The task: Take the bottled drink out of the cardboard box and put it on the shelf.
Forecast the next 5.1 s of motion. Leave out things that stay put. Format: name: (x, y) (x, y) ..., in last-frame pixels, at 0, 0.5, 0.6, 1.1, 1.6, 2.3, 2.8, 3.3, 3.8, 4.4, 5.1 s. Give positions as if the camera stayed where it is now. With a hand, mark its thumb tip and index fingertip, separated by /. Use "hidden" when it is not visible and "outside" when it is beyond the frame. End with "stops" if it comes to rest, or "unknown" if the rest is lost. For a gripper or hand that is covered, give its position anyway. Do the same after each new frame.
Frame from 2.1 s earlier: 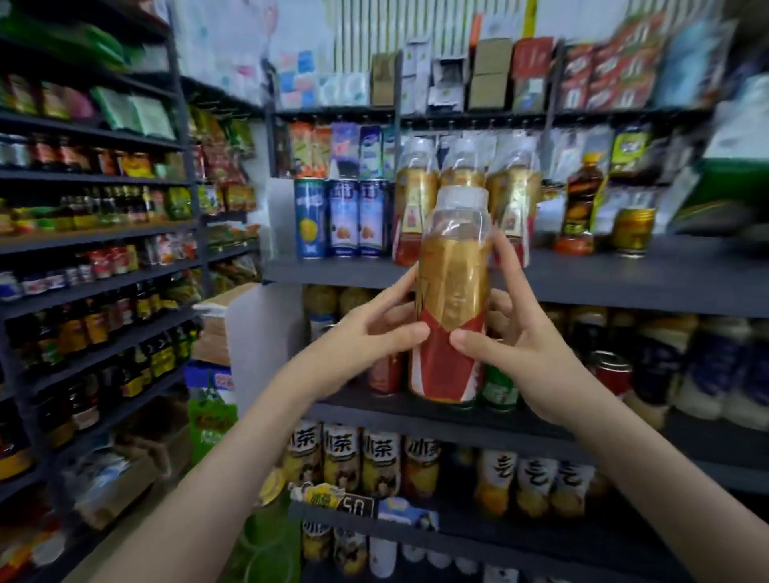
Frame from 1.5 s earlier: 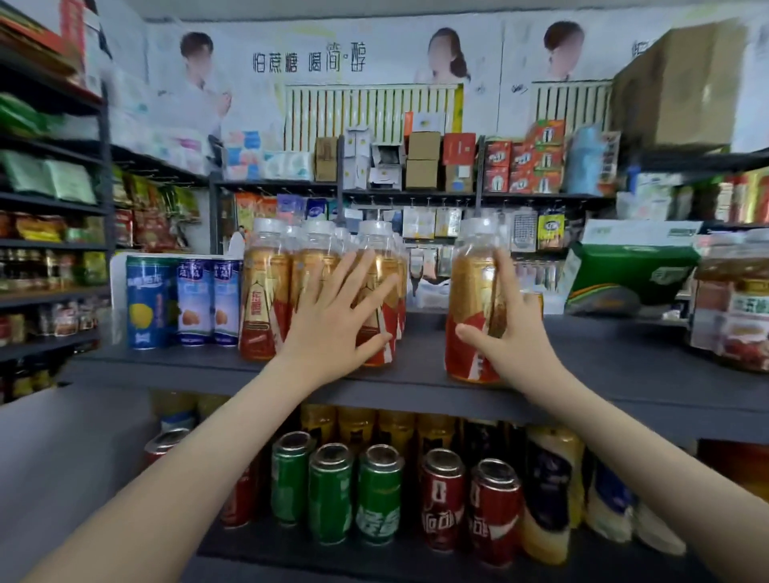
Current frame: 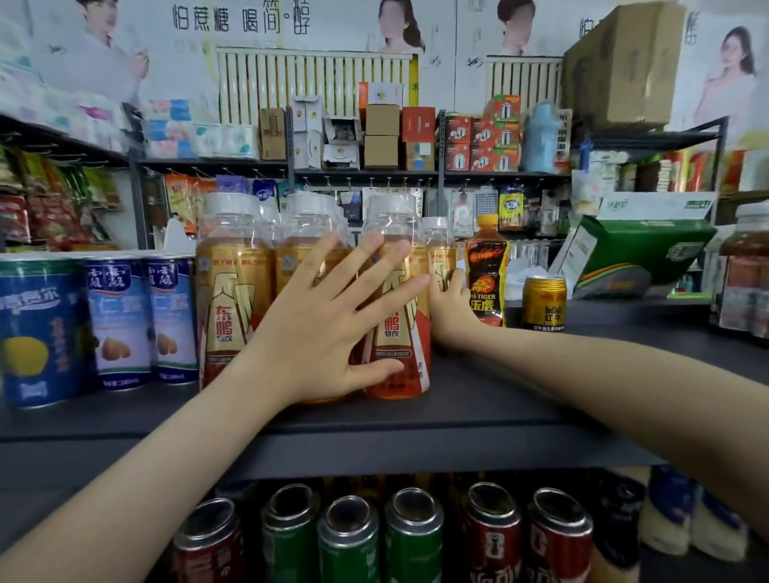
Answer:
left hand: (399, 352)/(416, 267) (405, 356)/(413, 277) (401, 376)/(393, 303) outside unknown
right hand: (406, 315)/(427, 256) (467, 350)/(457, 275) (474, 361)/(473, 305) outside unknown

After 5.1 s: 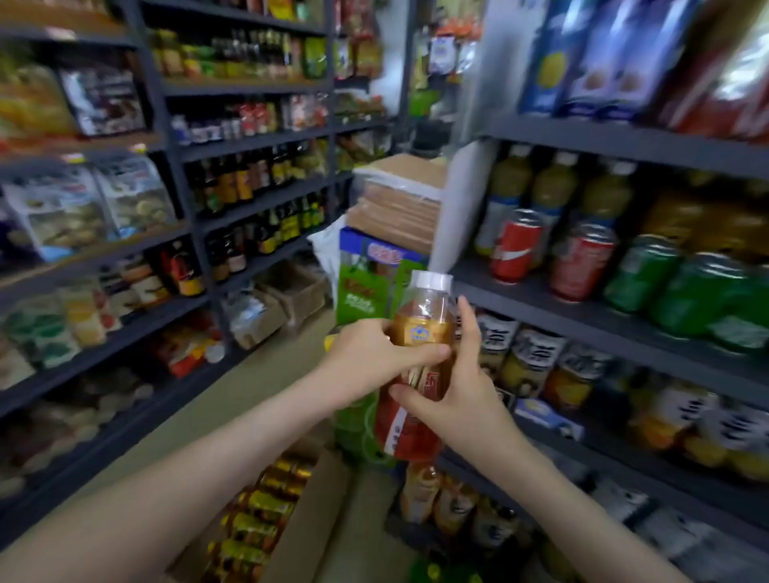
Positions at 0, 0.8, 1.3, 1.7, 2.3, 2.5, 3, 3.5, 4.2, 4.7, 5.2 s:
gold and red drink bottle with clear cap: (418, 367) outside outside outside outside outside stops
left hand: (450, 352)/(423, 347) outside outside outside outside outside (526, 257)/(513, 222) (174, 477)/(162, 453) (198, 479)/(193, 473) (229, 498)/(233, 473) (235, 500)/(241, 475)
right hand: (389, 387)/(460, 292) outside outside outside outside outside (538, 244)/(525, 207) (263, 401)/(247, 382) (260, 435)/(248, 424) (259, 466)/(251, 456) (259, 471)/(252, 463)

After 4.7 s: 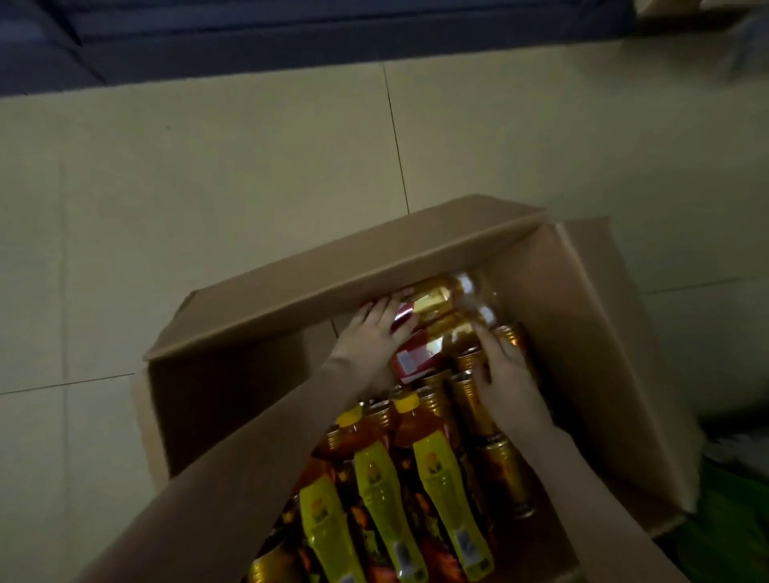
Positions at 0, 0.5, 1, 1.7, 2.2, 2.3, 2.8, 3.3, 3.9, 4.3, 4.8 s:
gold and red drink bottle with clear cap: (430, 301) (426, 302) (403, 386) hidden hidden hidden hidden hidden hidden hidden hidden
left hand: (380, 348)/(417, 305) (387, 343)/(426, 313) (356, 441)/(379, 360) unknown
right hand: (475, 359)/(475, 314) (465, 357)/(463, 320) (404, 385)/(440, 337) unknown

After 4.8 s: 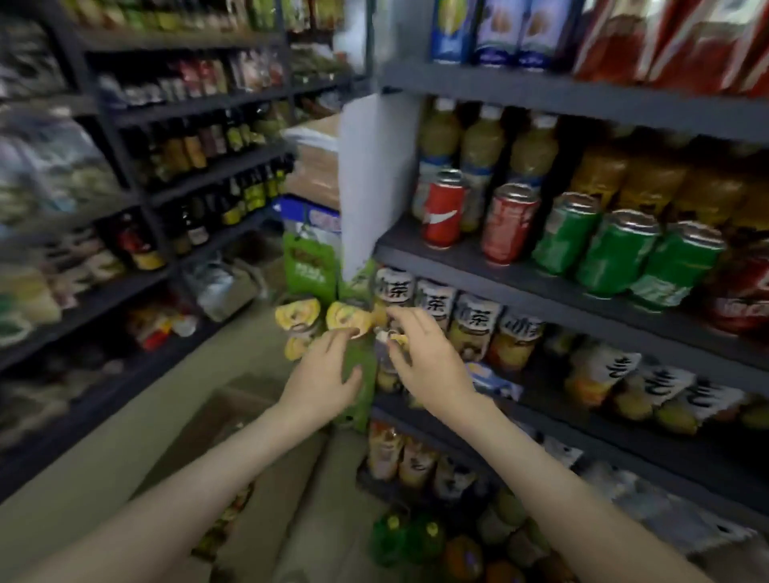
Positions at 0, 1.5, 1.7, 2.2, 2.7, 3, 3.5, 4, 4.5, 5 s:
gold and red drink bottle with clear cap: hidden (228, 442) (225, 442) (168, 392) (107, 282) (119, 240) outside outside outside outside
left hand: (360, 361)/(353, 327) (232, 459)/(235, 433) (227, 456)/(231, 433) (165, 397)/(157, 381) (97, 305)/(98, 258) (97, 283)/(128, 211) (691, 218)/outside (735, 50)/outside outside outside
right hand: (389, 338)/(386, 305) (245, 436)/(245, 423) (243, 432)/(243, 420) (166, 387)/(179, 390) (91, 277)/(127, 258) (91, 266)/(159, 176) unknown

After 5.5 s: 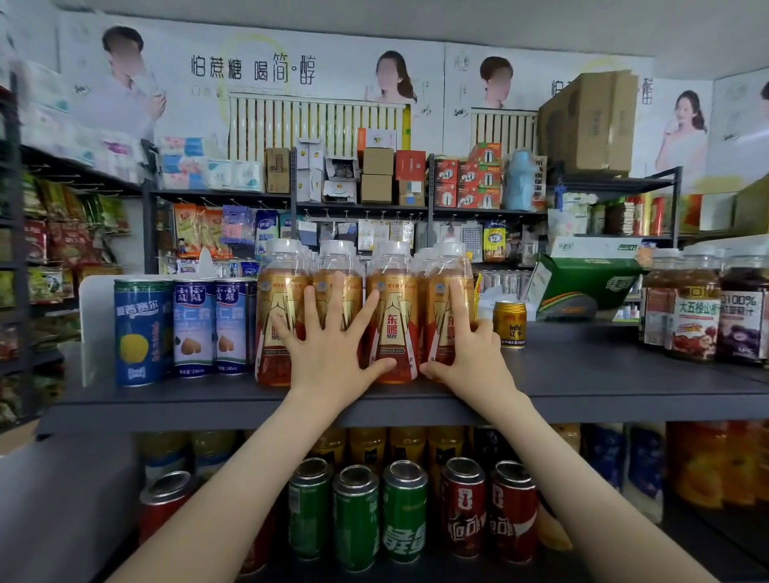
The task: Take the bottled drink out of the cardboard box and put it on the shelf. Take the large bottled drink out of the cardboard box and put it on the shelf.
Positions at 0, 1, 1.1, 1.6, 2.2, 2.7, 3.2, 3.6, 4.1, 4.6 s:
black and yellow Hi-Tiger bottle: hidden hidden hidden hidden hidden hidden hidden hidden outside (393, 566)
black and yellow Hi-Tiger bottle: outside outside outside outside outside outside outside outside outside (552, 558)
left hand: (398, 356)/(373, 284) outside outside unknown
right hand: (418, 361)/(455, 278) outside outside outside outside outside outside outside outside outside/(638, 439)

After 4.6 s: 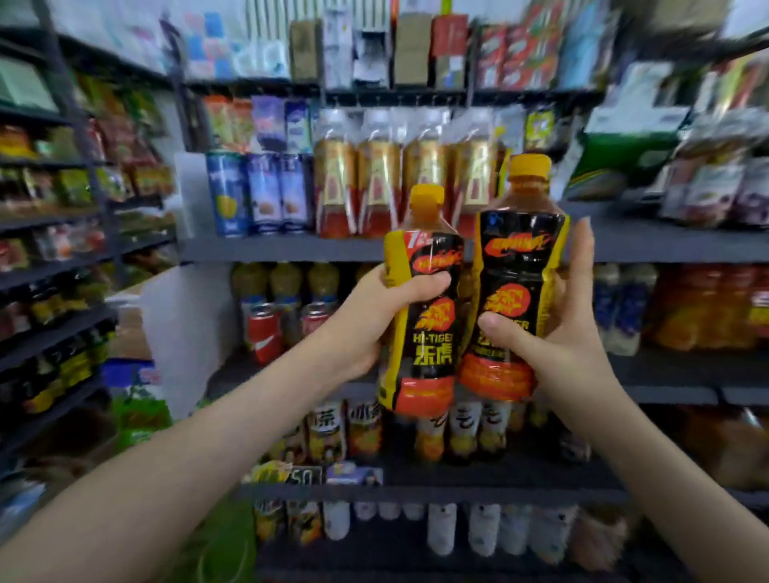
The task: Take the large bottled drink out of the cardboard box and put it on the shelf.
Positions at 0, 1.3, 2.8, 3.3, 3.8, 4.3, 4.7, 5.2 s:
black and yellow Hi-Tiger bottle: (422, 303) (512, 154) (528, 175) (517, 176) (524, 174) (520, 173) (552, 168) hidden
black and yellow Hi-Tiger bottle: (513, 281) (517, 178) hidden hidden (503, 173) (503, 173) hidden hidden
left hand: (452, 290)/(451, 279) (523, 138)/(502, 130) (497, 180)/(495, 146) (492, 186)/(488, 142) (490, 188)/(488, 143) (490, 190)/(489, 146) (472, 254)/(459, 231) (298, 538)/(268, 492)
right hand: (482, 315)/(575, 212) (514, 198)/(518, 166) (516, 192)/(561, 115) (504, 194)/(531, 124) (506, 207)/(533, 132) (500, 202)/(528, 134) (511, 237)/(504, 201) (326, 501)/(301, 461)

